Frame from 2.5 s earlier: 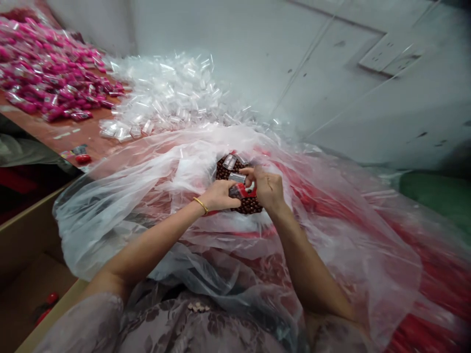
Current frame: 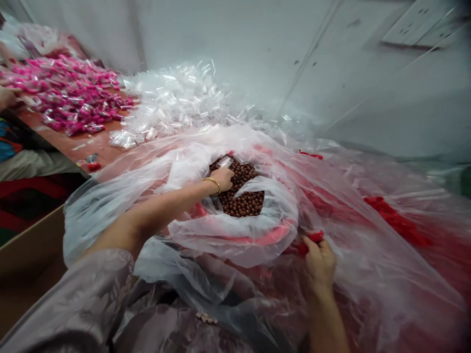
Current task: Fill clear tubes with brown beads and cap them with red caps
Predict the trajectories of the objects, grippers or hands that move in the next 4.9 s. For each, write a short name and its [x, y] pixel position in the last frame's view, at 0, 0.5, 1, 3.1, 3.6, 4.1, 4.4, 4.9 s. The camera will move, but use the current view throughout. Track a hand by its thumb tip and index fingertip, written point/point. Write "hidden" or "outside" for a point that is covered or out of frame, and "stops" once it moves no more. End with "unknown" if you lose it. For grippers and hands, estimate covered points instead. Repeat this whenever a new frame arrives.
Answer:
red cap: [314, 237] [308, 208] [246, 180] hidden hidden hidden hidden hidden
clear plastic tube: [225, 163] [225, 163] [225, 163] [225, 163] [225, 163] [226, 176] [228, 168] [230, 170]
red cap: hidden hidden hidden hidden hidden outside [338, 218] [315, 225]
left hand: [232, 183]/[232, 182] [242, 189]/[239, 183] [242, 204]/[236, 196] unknown
right hand: [305, 234]/[305, 234] [299, 207]/[300, 206] [252, 176]/[255, 179] [445, 207]/[424, 200] [359, 213]/[375, 206] [410, 197]/[399, 181] [330, 216]/[331, 206] [308, 222]/[310, 217]

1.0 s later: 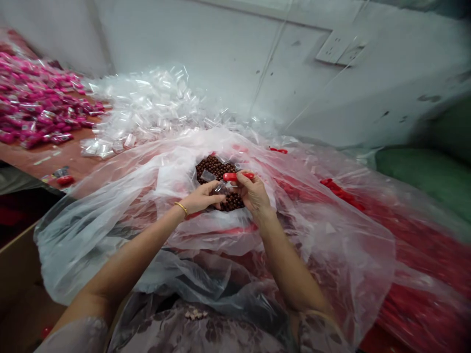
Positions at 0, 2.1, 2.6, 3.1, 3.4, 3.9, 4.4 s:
clear plastic tube: [208, 176] [208, 176] [208, 176] [212, 176] [212, 169] [215, 170] [217, 172]
red cap: hidden hidden hidden [390, 179] [304, 200] [289, 209] [287, 206]
right hand: [236, 174]/[238, 176] [368, 181]/[356, 178] [318, 194]/[328, 187] [348, 177]/[340, 166] [299, 199]/[299, 191] [284, 208]/[284, 203] [283, 201]/[282, 198]

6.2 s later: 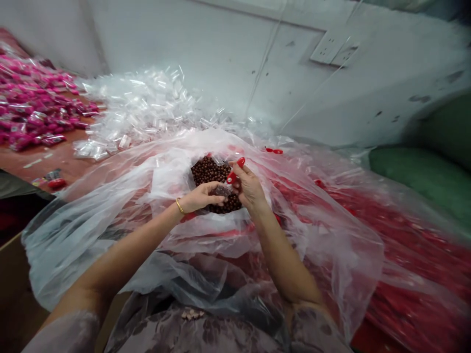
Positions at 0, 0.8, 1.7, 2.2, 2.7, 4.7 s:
clear plastic tube: [221, 191] [217, 190] [222, 203] hidden hidden hidden
red cap: [233, 177] [221, 185] [226, 201] hidden hidden hidden
red cap: hidden hidden hidden hidden [293, 196] [260, 184]
left hand: [230, 201]/[229, 192] [223, 197]/[218, 191] [224, 208]/[222, 203] unknown
right hand: [233, 162]/[230, 165] [226, 192]/[218, 181] [220, 174]/[210, 164] [274, 218]/[274, 216] [281, 193]/[282, 193] [253, 178]/[250, 181]

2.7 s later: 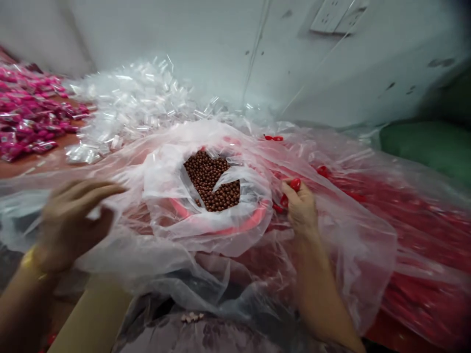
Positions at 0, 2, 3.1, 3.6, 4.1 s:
red cap: [293, 186] [255, 177] [221, 176] [227, 174] [211, 177]
right hand: [280, 184]/[282, 184] [247, 172]/[246, 175] [221, 183]/[222, 179] [217, 183]/[220, 178] [215, 184]/[205, 176]

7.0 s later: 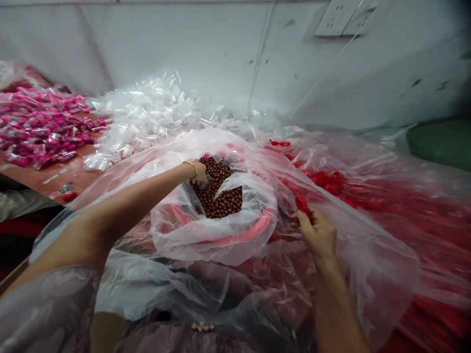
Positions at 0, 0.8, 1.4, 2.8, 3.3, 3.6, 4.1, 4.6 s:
clear plastic tube: hidden [213, 176] [208, 188] [167, 206] hidden hidden hidden hidden
red cap: [302, 205] [254, 174] [213, 183] [170, 195] hidden hidden hidden hidden
left hand: [209, 182]/[204, 177] [215, 183]/[216, 176] [217, 195]/[211, 191] [180, 210]/[173, 202] unknown
right hand: [297, 211]/[295, 212] [255, 182]/[249, 179] [219, 193]/[211, 179] [272, 211]/[270, 205] [268, 234]/[267, 228] [272, 235]/[270, 231] [273, 230]/[272, 227] [295, 229]/[295, 229]

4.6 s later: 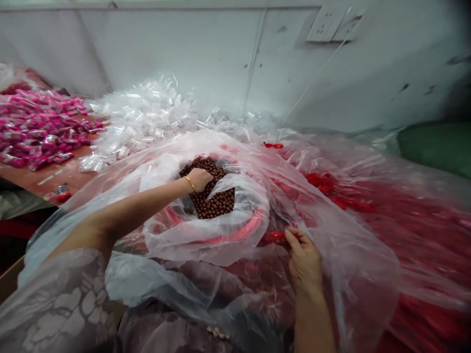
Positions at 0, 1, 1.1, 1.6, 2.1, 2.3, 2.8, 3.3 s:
red cap: [277, 236] [214, 168] [213, 167] [212, 170] [199, 165] [199, 168] [196, 170] [199, 166]
right hand: [284, 230]/[285, 230] [207, 177]/[214, 176] [210, 175]/[214, 176] [210, 172]/[211, 174] [200, 173]/[198, 171] [200, 176]/[197, 169] [197, 179]/[196, 172] [187, 177]/[194, 169]

